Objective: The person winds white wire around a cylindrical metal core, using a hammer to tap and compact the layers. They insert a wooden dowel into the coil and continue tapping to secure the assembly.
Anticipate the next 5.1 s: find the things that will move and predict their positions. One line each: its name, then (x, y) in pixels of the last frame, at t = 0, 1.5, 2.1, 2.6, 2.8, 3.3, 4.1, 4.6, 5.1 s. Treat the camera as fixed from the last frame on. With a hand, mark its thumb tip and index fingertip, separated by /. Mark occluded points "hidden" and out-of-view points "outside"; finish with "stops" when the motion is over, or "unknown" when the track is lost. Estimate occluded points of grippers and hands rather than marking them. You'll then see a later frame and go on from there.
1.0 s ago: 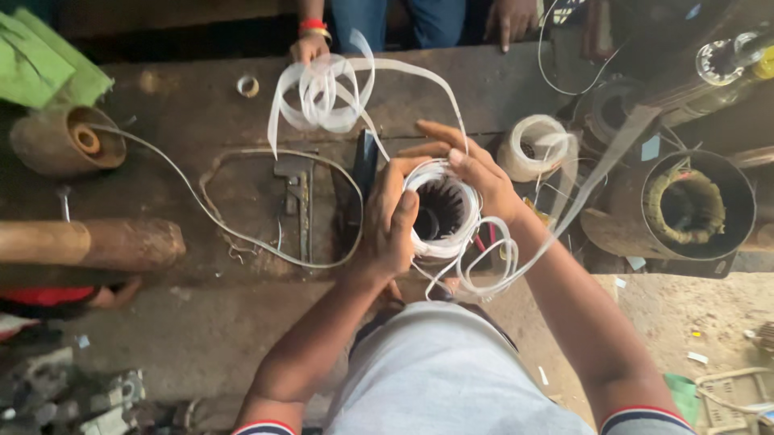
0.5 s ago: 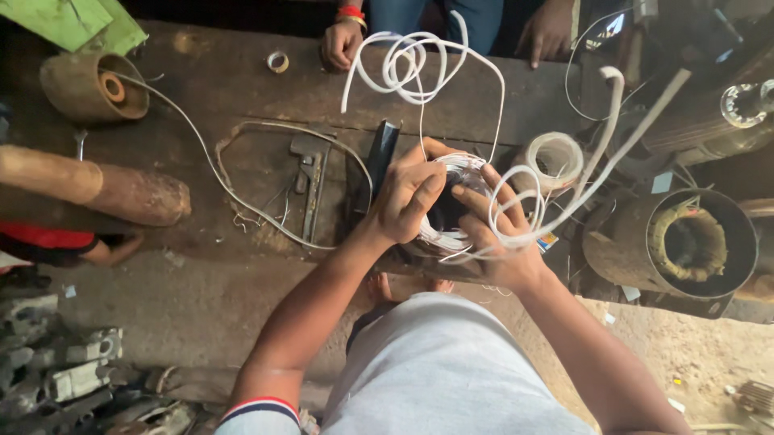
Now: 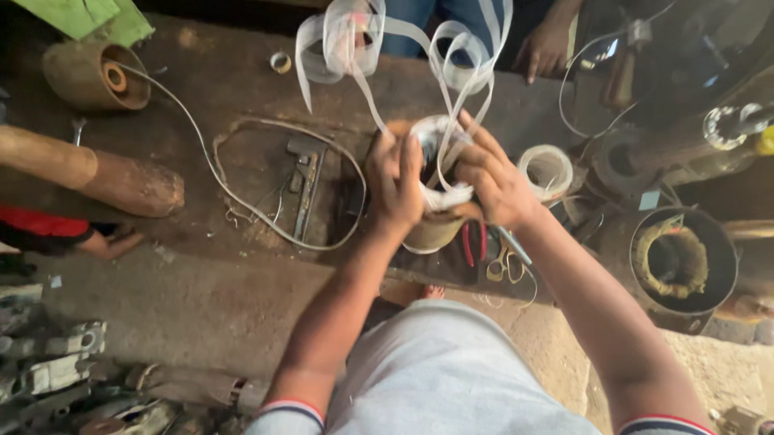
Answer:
cylindrical metal stator core with white wire windings: (435, 181) (458, 194) (455, 192) (457, 192) (451, 197) (421, 195) stops
grey electrical cable with brown worn end: (276, 228) (276, 228) (276, 228) (276, 228) (276, 228) (276, 228) (276, 228) (245, 253) (225, 290)
left hand: (416, 142)/(427, 141) (430, 189)/(436, 194) (430, 187)/(428, 161) (426, 187)/(430, 142) (411, 192)/(415, 143) (267, 243)/(262, 239) (260, 93)/(278, 100) (161, 103)/(197, 105) (110, 178)/(147, 169)
right hand: (452, 218)/(465, 179) (739, 83)/outside (468, 207)/(487, 165) (492, 189)/(500, 151) (521, 177)/(529, 124) (545, 253)/(564, 226) (423, 329)/(424, 322) (459, 264)/(465, 261) (354, 268)/(351, 249)

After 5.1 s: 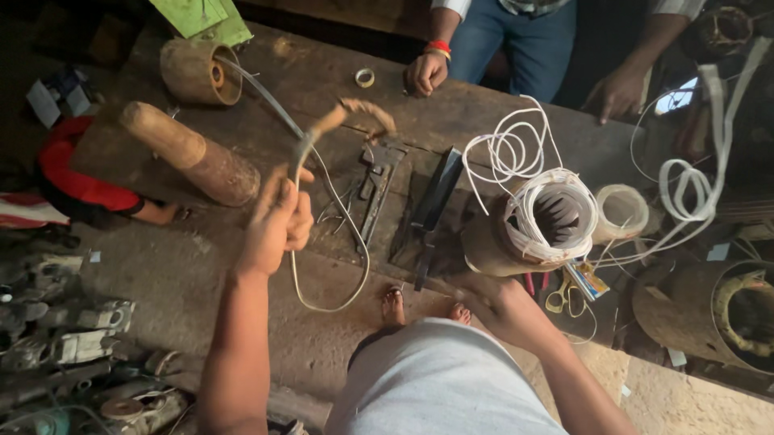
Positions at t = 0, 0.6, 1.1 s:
grey electrical cable with brown worn end: (321, 307) (335, 259) (286, 219)
left hand: (288, 183)/(311, 180) (342, 245)/(344, 231) (280, 264)/(282, 262)
right hand: (465, 298)/(460, 279) (474, 203)/(456, 213) (470, 198)/(463, 210)

